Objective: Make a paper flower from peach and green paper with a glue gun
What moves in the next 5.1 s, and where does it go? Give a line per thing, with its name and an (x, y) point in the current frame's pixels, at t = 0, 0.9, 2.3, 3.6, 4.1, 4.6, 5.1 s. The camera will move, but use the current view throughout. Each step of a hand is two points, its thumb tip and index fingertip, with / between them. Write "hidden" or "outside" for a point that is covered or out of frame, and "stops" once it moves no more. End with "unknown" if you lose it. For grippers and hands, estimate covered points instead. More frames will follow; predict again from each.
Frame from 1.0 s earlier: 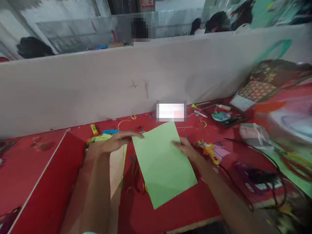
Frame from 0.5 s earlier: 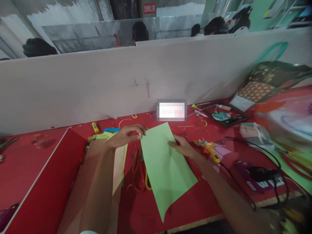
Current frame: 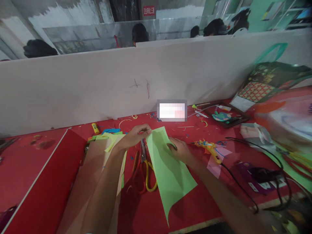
light green paper sheet: (169, 170) (171, 181) (168, 181) (172, 179) (174, 175) (177, 171) (162, 163)
left hand: (152, 130)/(148, 136) (154, 135)/(151, 136) (161, 137)/(163, 127) (162, 133)/(162, 127) (152, 123)/(151, 115) (166, 130)/(170, 128) (162, 125)/(156, 124)
right hand: (169, 144)/(165, 141) (167, 152)/(157, 143) (168, 143)/(173, 147) (167, 142)/(159, 148) (163, 158)/(159, 149) (171, 151)/(163, 150) (161, 156)/(157, 143)

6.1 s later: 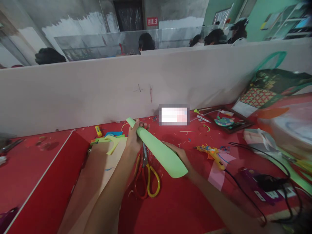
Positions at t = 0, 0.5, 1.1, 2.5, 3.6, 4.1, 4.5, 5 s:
light green paper sheet: (160, 151) (155, 150) (158, 150) (157, 150) (162, 146) (159, 140) (161, 140) (159, 136)
left hand: (140, 120)/(138, 123) (135, 119)/(134, 124) (148, 122)/(144, 127) (151, 123)/(145, 125) (141, 119)/(144, 124) (137, 117)/(142, 120) unknown
right hand: (166, 153)/(162, 143) (168, 151)/(166, 139) (170, 159)/(165, 147) (171, 160)/(165, 150) (174, 157)/(170, 145) (179, 154)/(171, 144) (181, 144)/(177, 139) (199, 138)/(179, 135)

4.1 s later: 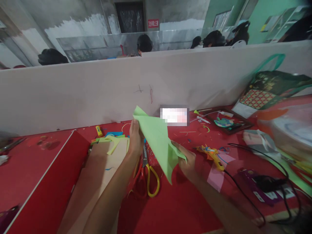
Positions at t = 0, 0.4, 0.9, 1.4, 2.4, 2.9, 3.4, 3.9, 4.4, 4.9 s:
light green paper sheet: (158, 140) (161, 140) (159, 136) (165, 164) (164, 163) (162, 163) (162, 168) (174, 179) (173, 171) (175, 174)
right hand: (178, 154)/(171, 144) (180, 144)/(177, 140) (198, 138)/(179, 136) (173, 145)/(172, 140) (178, 145)/(170, 137) (176, 147)/(168, 141) (180, 140)/(178, 134) (174, 145)/(170, 142) (178, 141)/(176, 138) (174, 143)/(171, 141)

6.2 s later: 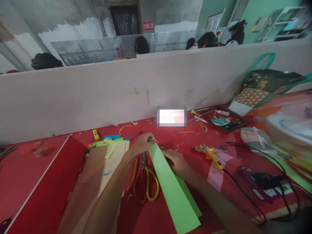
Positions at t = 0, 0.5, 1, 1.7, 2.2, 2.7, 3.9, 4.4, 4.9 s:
light green paper sheet: (175, 190) (170, 189) (168, 190) (168, 186) (167, 181) (169, 177) (166, 176) (168, 177) (170, 180)
left hand: (156, 141)/(151, 142) (164, 141)/(160, 133) (167, 142)/(164, 134) (161, 139)/(160, 131) (156, 136)/(155, 127) (152, 134)/(150, 125) (152, 133)/(149, 127) (153, 134)/(149, 128) (154, 135)/(151, 129)
right hand: (165, 160)/(156, 152) (165, 150)/(166, 154) (164, 152)/(169, 157) (167, 149)/(172, 154) (168, 150)/(171, 153) (173, 148)/(172, 150) (168, 149)/(166, 148) (172, 148)/(169, 149) (164, 152)/(161, 153)

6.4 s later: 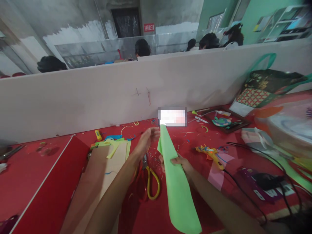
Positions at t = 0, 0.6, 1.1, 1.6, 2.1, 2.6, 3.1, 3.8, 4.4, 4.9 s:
light green paper sheet: (177, 183) (173, 176) (163, 159) (170, 163) (160, 155) (161, 156) (169, 163) (158, 154) (160, 151) (159, 155)
left hand: (150, 129)/(157, 131) (167, 135)/(163, 135) (137, 122)/(139, 124) (146, 126)/(145, 131) (138, 122)/(137, 126) (136, 122)/(137, 125) (146, 126)/(146, 130) (130, 122)/(133, 123) (138, 122)/(136, 123) (140, 122)/(140, 121)
right hand: (170, 162)/(162, 156) (168, 152)/(161, 148) unknown

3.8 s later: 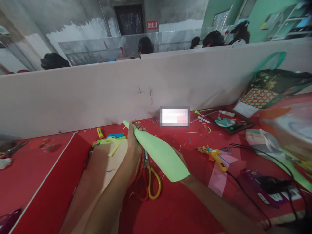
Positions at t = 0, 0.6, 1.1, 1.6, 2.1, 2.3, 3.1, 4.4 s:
left hand: (132, 120)/(134, 122) (139, 121)/(138, 121) (142, 121)/(142, 120) (144, 122)/(140, 125) (150, 123)/(146, 127) (149, 123)/(143, 125) (150, 124)/(145, 128) (147, 122)/(142, 129)
right hand: (167, 154)/(164, 147) (171, 151)/(168, 144) (173, 153)/(165, 145) (171, 162)/(166, 148) (170, 164)/(165, 150) (170, 164)/(166, 150) (172, 159)/(168, 148) (167, 168)/(162, 155)

